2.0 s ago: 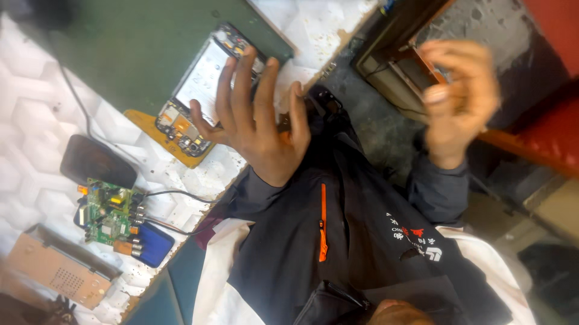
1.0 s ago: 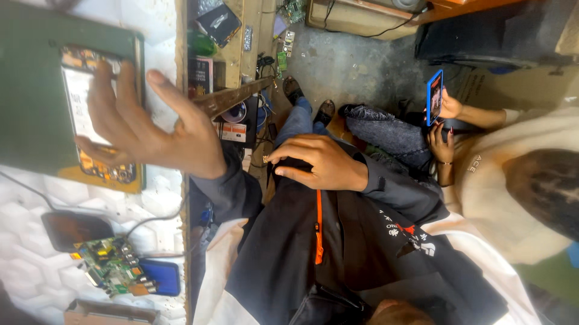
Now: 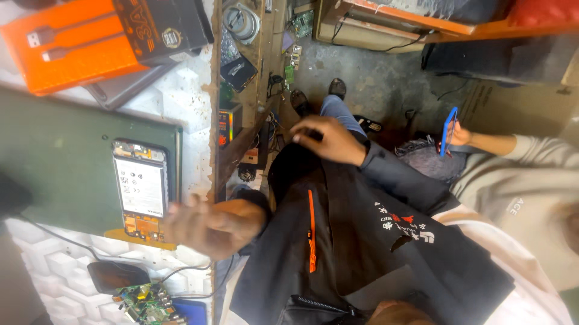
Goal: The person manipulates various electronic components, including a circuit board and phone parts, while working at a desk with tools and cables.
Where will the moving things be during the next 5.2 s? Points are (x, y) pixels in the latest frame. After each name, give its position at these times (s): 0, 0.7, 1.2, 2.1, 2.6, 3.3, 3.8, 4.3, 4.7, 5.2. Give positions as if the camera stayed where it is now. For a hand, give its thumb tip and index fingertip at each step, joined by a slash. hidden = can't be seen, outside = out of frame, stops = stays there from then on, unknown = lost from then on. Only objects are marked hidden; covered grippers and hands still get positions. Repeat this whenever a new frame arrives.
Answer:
black cable with white connector: hidden hidden hidden (315, 130) (240, 215) (297, 257) outside (258, 312) (196, 291) (250, 308)
left hand: (218, 213)/(210, 199) (363, 72)/(360, 65) (359, 72)/(355, 65) (304, 136)/(298, 122) (240, 228)/(223, 216) outside outside outside outside outside
right hand: (300, 138)/(296, 131) (398, 13)/outside (376, 27)/(381, 28) (320, 148)/(312, 129) (249, 214)/(247, 213) (309, 185)/(296, 189) outside (245, 132)/(168, 120) (180, 278)/(177, 276) (140, 287)/(137, 274)

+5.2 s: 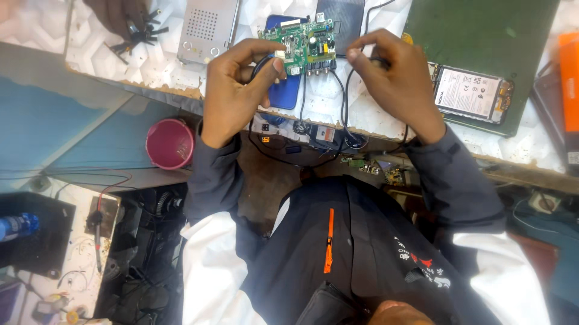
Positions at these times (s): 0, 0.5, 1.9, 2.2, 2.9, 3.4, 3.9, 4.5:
green circuit board: (303, 47) (301, 48) (350, 85) (357, 80) (359, 79) (358, 80) (354, 75) (365, 61)
black cable with white connector: (303, 165) (295, 170) (328, 148) (335, 143) (335, 145) (332, 147) (301, 119) (347, 82)
left hand: (279, 64)/(281, 51) (273, 32)/(267, 25) (341, 56)/(354, 27) (342, 61)/(363, 19) (346, 48)/(361, 22) (355, 45)/(368, 27) (348, 37)/(354, 4) (352, 108)/(349, 76)
right hand: (352, 56)/(358, 52) (332, 80)/(342, 49) (345, 72)/(352, 35) (347, 72)/(355, 29) (350, 70)/(356, 34) (350, 73)/(358, 38) (348, 62)/(351, 33) (378, 38)/(364, 11)

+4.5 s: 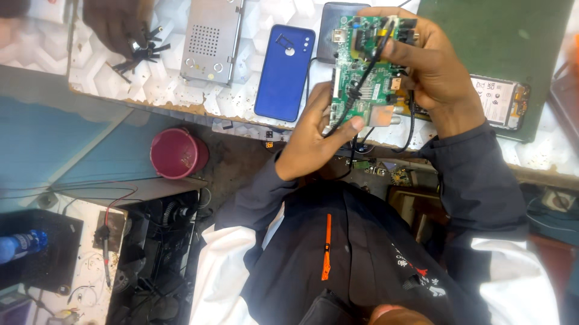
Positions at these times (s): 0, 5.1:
silver perforated metal chassis: (213, 39) (116, 127)
left hand: (360, 121)/(355, 88) (104, 181)/(114, 139)
right hand: (384, 50)/(367, 22) (426, 133)/(453, 74)

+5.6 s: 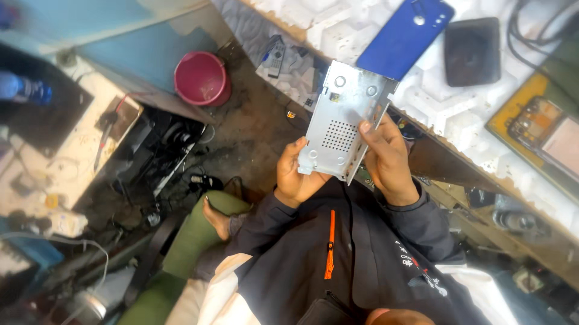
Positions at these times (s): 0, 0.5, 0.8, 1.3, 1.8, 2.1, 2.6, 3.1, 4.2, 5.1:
silver perforated metal chassis: (346, 122) (280, 139) (219, 139) (150, 128) (197, 151) (195, 147) (203, 147) (209, 137) (189, 155) (189, 160)
left hand: (299, 139)/(332, 129) (260, 167)/(275, 150) (224, 169)/(233, 154) (182, 154)/(186, 145) (201, 171)/(201, 167) (190, 191)/(194, 189) (212, 201)/(216, 198) (216, 204)/(214, 198) (198, 154)/(192, 160) (131, 178)/(124, 180)
right hand: (364, 126)/(356, 102) (272, 138)/(271, 127) (201, 143)/(195, 134) (145, 128)/(144, 127) (194, 148)/(188, 151) (194, 145)/(186, 149) (200, 144)/(195, 148) (204, 133)/(200, 136) (196, 151)/(193, 151) (188, 157)/(185, 155)

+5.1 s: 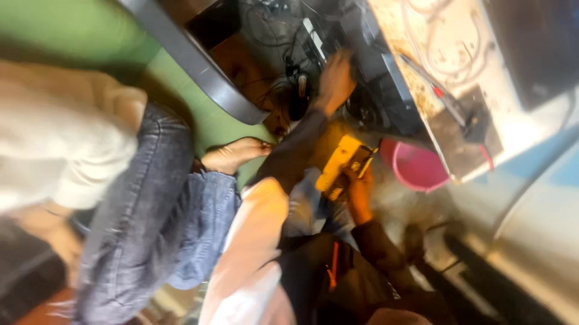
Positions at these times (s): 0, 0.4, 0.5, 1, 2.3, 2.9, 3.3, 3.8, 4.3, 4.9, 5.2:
silver perforated metal chassis: (340, 162) (357, 192) (363, 203) (445, 233) (536, 196) (525, 186) (527, 188) (520, 193) (512, 196) (563, 182) (560, 188)
black plastic front panel: (351, 172) (368, 204) (373, 217) (448, 263) hidden hidden hidden hidden hidden hidden hidden
black vented casing cover: hidden hidden hidden (420, 199) (517, 234) (505, 225) (507, 225) (500, 230) (490, 232) (547, 227) (534, 230)
left hand: (351, 66)/(353, 53) (355, 64)/(362, 54) (342, 88)/(350, 79) (371, 268)/(393, 259) (446, 54)/(445, 55) (455, 59)/(450, 57) (461, 58)/(470, 52) (434, 18)/(439, 11) (431, 9)/(432, 6) outside outside
right hand: (346, 167)/(350, 160) (363, 200)/(368, 193) (369, 208)/(376, 201) (489, 253)/(467, 227) (525, 227)/(522, 220) (511, 217)/(508, 212) (511, 218)/(508, 213) (505, 222)/(501, 217) (495, 225)/(490, 220) (574, 231)/(549, 207) (567, 234)/(541, 213)

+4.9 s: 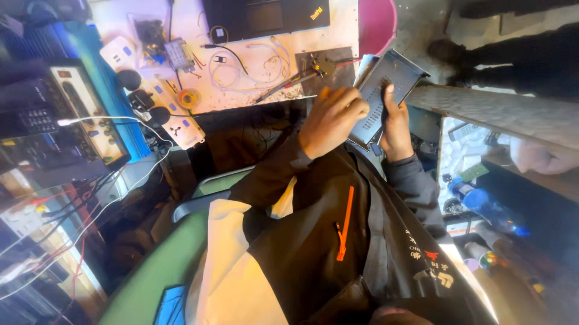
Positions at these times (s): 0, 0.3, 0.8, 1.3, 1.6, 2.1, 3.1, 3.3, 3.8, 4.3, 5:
silver perforated metal chassis: (365, 70) (367, 76) (358, 90) (363, 88) (366, 91) (367, 95) (361, 96) stops
black vented casing cover: (385, 97) (381, 106) (378, 114) (381, 117) (382, 120) (382, 124) (377, 123) stops
left hand: (364, 113)/(362, 110) (359, 92)/(358, 89) (345, 80)/(350, 71) (291, 40)/(287, 40) (294, 35)/(283, 40) (282, 55)/(275, 36) (300, 51)/(302, 32) (297, 51)/(300, 39) (303, 53)/(298, 49) (301, 46)/(301, 39) (322, 62)/(313, 63)
right hand: (392, 88)/(378, 82) (390, 95)/(378, 89) (385, 104)/(377, 97) (388, 108)/(382, 100) (389, 111)/(382, 103) (390, 116)/(385, 109) (384, 114)/(382, 105) (385, 113)/(382, 104) (382, 112)/(379, 104) (382, 115)/(377, 107) (380, 115)/(372, 108)

